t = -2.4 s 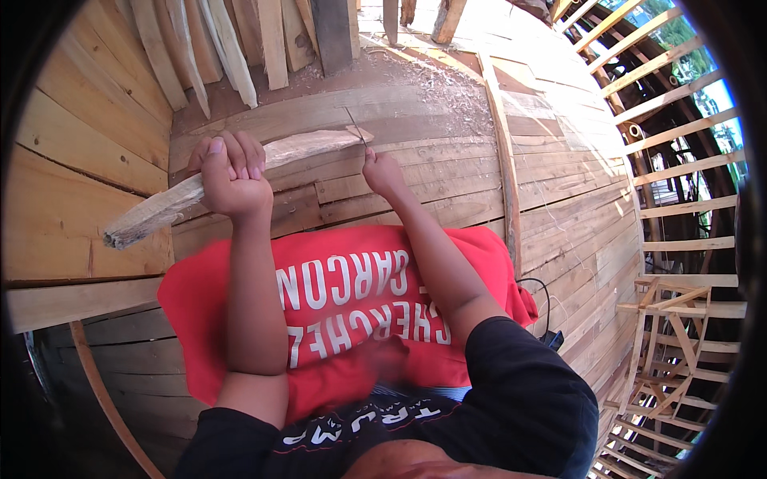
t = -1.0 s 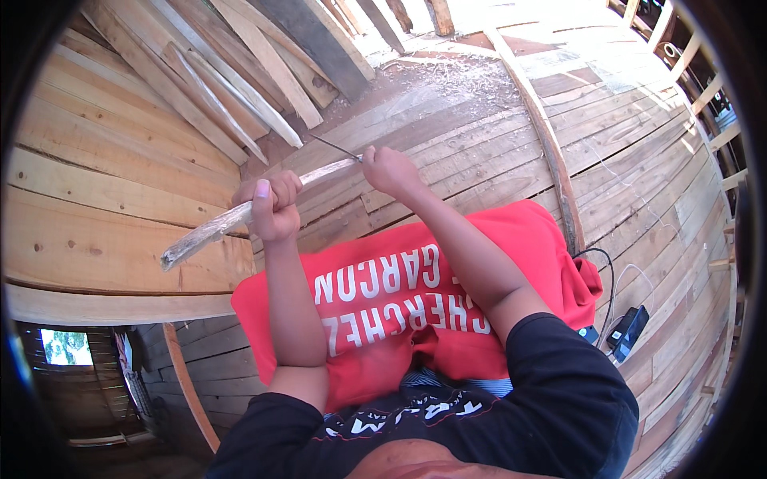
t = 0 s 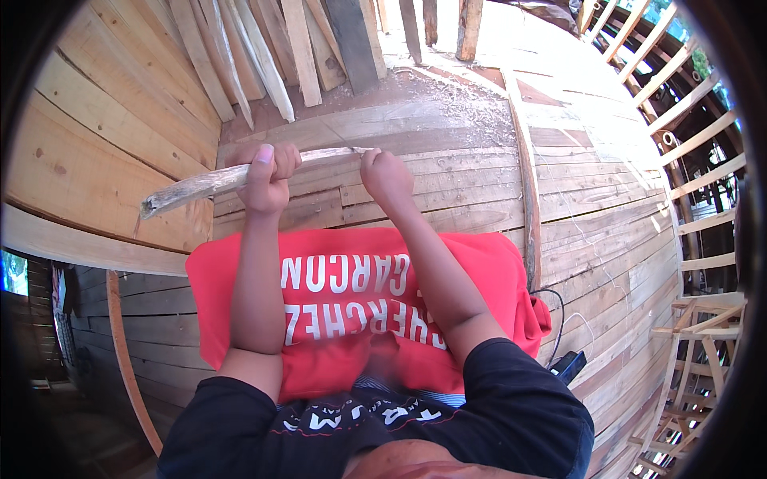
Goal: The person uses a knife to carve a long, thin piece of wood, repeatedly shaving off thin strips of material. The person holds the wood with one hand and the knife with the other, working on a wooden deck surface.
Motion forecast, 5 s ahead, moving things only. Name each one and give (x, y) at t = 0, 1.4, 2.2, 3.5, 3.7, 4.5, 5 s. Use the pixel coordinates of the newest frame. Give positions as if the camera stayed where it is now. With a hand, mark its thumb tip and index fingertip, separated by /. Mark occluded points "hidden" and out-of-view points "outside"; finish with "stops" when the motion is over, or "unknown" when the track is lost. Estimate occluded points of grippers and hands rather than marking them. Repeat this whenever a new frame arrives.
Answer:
long curved pale wooden stick: (240, 176) (242, 175) (242, 185) (227, 176) (278, 154) (273, 148) (283, 144)
thin-bladed carving knife: (354, 147) (349, 142) (341, 148) (356, 146) (374, 158) (342, 151) (387, 152)
left hand: (265, 151)/(259, 179) (272, 153)/(268, 178) (285, 167)/(268, 189) (248, 160)/(243, 182) (238, 158)/(232, 178) (223, 144)/(226, 173) (229, 140)/(231, 172)
right hand: (376, 149)/(377, 168) (373, 149)/(376, 170) (370, 153)/(377, 174) (369, 159)/(376, 174) (377, 164)/(384, 179) (355, 155)/(364, 172) (391, 166)/(395, 182)

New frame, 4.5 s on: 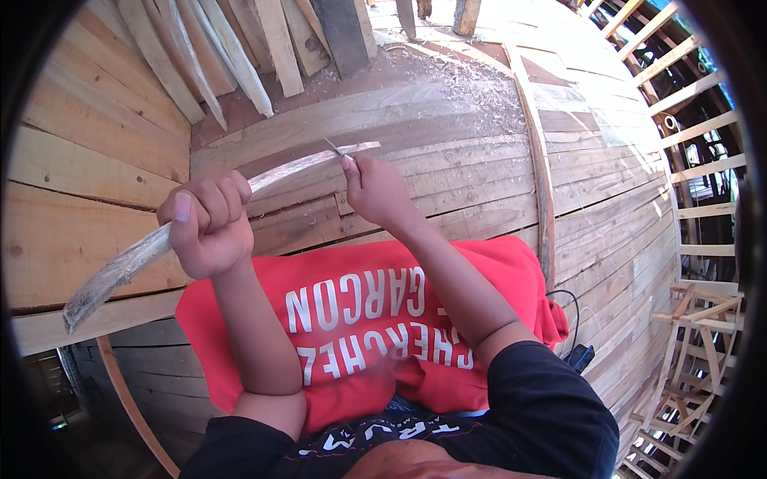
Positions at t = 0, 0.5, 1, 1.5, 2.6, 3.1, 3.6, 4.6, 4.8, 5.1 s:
long curved pale wooden stick: (255, 184) (270, 184) (266, 183) (262, 187) (262, 192) (255, 193) (262, 191) (276, 191) (265, 190) (257, 187)
thin-bladed carving knife: (338, 151) (388, 146) (333, 144) (374, 153) (347, 147) (345, 144) (376, 145) (386, 150) (374, 135) (374, 145)
left hand: (185, 196)/(198, 228) (190, 199)/(204, 233) (183, 185)/(202, 230) (171, 187)/(190, 234) (179, 180)/(194, 225) (173, 180)/(190, 225) (180, 175)/(196, 223) (187, 187)/(205, 231) (180, 181)/(200, 223) (172, 177)/(190, 217)
right hand: (355, 157)/(365, 174) (395, 163)/(398, 179) (349, 157)/(357, 172) (375, 161)/(382, 180) (366, 153)/(374, 168) (357, 156)/(367, 173) (377, 153)/(383, 170) (392, 153)/(398, 171) (384, 151)/(389, 171) (382, 153)/(384, 170)

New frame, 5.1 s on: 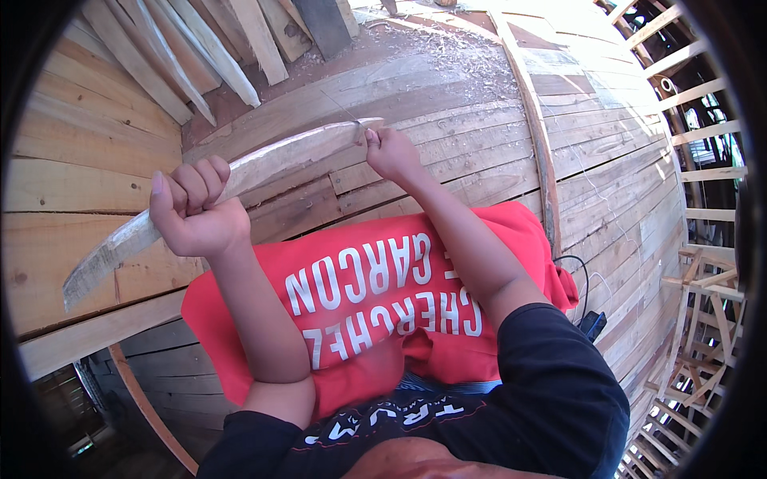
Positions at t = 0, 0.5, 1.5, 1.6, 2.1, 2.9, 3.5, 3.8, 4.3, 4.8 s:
long curved pale wooden stick: (240, 177) (241, 181) (245, 178) (243, 181) (257, 175) (239, 181) (259, 154) (306, 127) (415, 80) (420, 63)
thin-bladed carving knife: (358, 125) (332, 131) (345, 122) (334, 129) (392, 128) (329, 120) (309, 128) (333, 113) (393, 88) (407, 135)
left hand: (157, 179)/(180, 215) (158, 179)/(181, 218) (163, 180)/(186, 222) (163, 181)/(185, 223) (167, 185)/(191, 222) (155, 189)/(179, 217) (182, 135)/(191, 174) (248, 71)/(233, 124) outside/(388, 31) outside
right hand: (366, 132)/(372, 148) (345, 137)/(356, 154) (358, 131)/(369, 147) (353, 133)/(365, 148) (380, 130)/(390, 147) (356, 136)/(362, 149) (333, 137)/(339, 151) (352, 117)/(355, 138) (401, 121)/(401, 136) (408, 126)/(399, 149)

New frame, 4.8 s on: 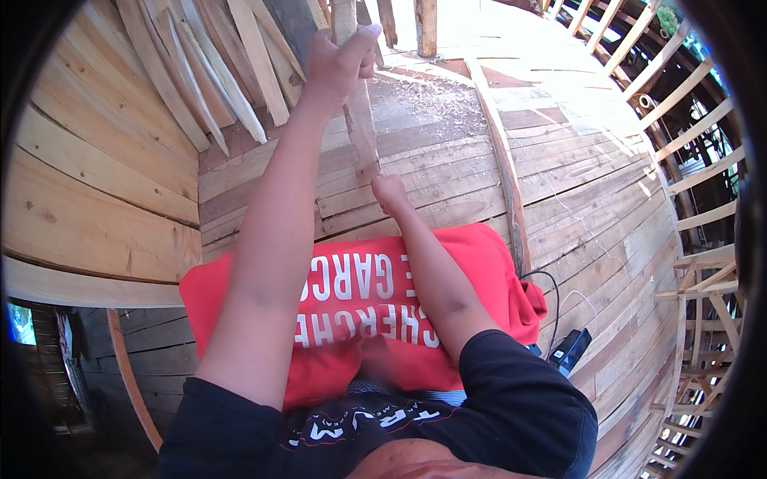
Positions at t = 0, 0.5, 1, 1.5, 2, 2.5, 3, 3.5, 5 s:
long curved pale wooden stick: (356, 101) (353, 105) (328, 94) (294, 124) (283, 132) (259, 151) (260, 153) (273, 144) (272, 153)
thin-bladed carving knife: (378, 168) (353, 107) (365, 145) (321, 139) (326, 131) (305, 136) (335, 150) (348, 152) (353, 155)
left hand: (373, 30)/(349, 56) (362, 27)/(349, 55) (312, 33)/(294, 68) (262, 64)/(248, 104) (235, 88)/(228, 126) (210, 114)/(207, 151) (209, 116)/(208, 153) (221, 109)/(219, 147) (222, 119)/(222, 156)
right hand: (378, 160)/(372, 181) (363, 132)/(358, 150) (363, 148)/(359, 165) (340, 147)/(338, 160) (332, 149)/(334, 164) (325, 151)/(328, 165) (341, 156)/(342, 171) (345, 159)/(346, 171) (349, 165)/(353, 175)

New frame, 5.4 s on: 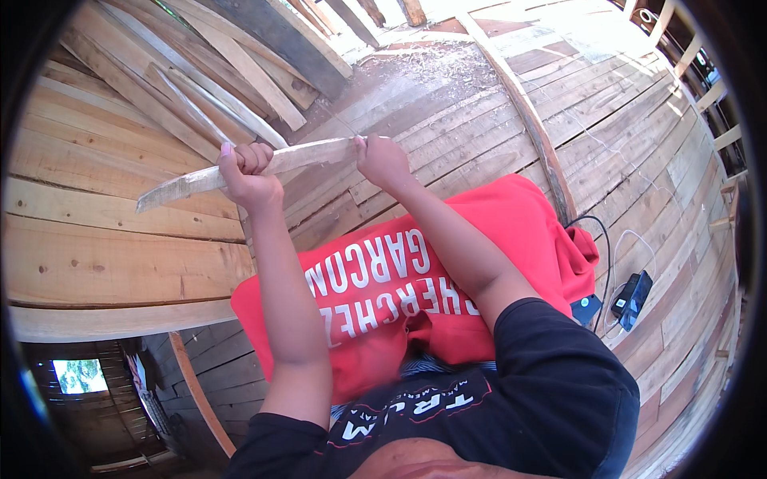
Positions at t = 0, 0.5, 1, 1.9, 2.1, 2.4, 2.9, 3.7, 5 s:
long curved pale wooden stick: (280, 160) (277, 162) (275, 171) (263, 188) (261, 192) (253, 187) (261, 188) (258, 190) (270, 193)
thin-bladed carving knife: (351, 132) (370, 137) (391, 148) (378, 135) (375, 152) (356, 154) (359, 148) (348, 155) (364, 135)
left hand: (225, 143)/(237, 174) (222, 146)/(232, 177) (220, 162)/(231, 190) (235, 178)/(256, 184) (206, 188)/(226, 200) (206, 195)/(228, 210) (214, 194)/(231, 208) (220, 193)/(230, 202) (256, 169)/(249, 170)
right hand: (367, 141)/(377, 151) (371, 145)/(378, 155) (399, 158)/(405, 162) (389, 144)/(403, 163) (385, 157)/(401, 174) (369, 163)/(386, 173) (365, 156)/(380, 170) (363, 159)/(379, 170) (365, 148)/(367, 139)

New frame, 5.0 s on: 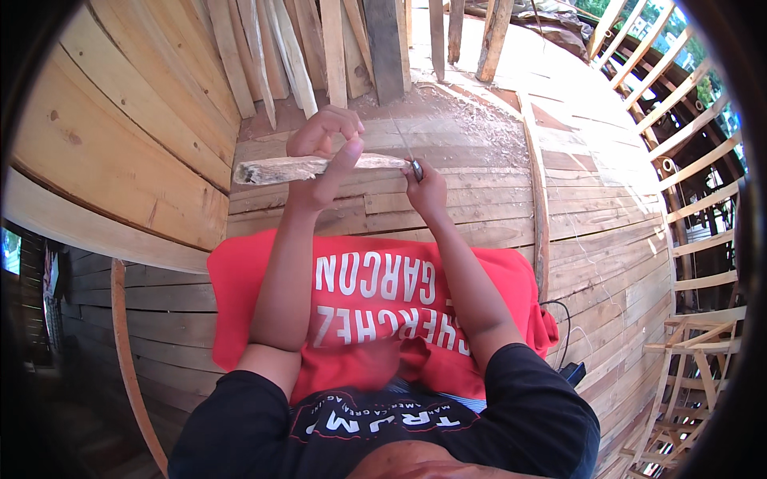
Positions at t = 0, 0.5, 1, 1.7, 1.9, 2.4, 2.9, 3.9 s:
long curved pale wooden stick: (314, 166) (338, 160) (352, 173) (369, 169) (358, 166) (378, 160) (363, 170) (390, 142)
thin-bladed carving knife: (411, 157) (436, 144) (420, 147) (383, 157) (352, 151) (382, 144) (356, 151) (373, 139)
left hand: (359, 143)/(350, 139) (323, 205)/(327, 169) (227, 212)/(272, 225) (315, 184)/(302, 211) (307, 180)/(296, 209) (327, 176)/(316, 206) (289, 154)/(282, 204) (321, 122)/(298, 161)
right hand: (406, 169)/(410, 162) (430, 155)/(433, 147) (416, 161)/(421, 155) (386, 167)/(390, 188) (380, 164)/(387, 185) (395, 160)/(397, 182) (395, 161)/(391, 182) (406, 157)/(396, 178)

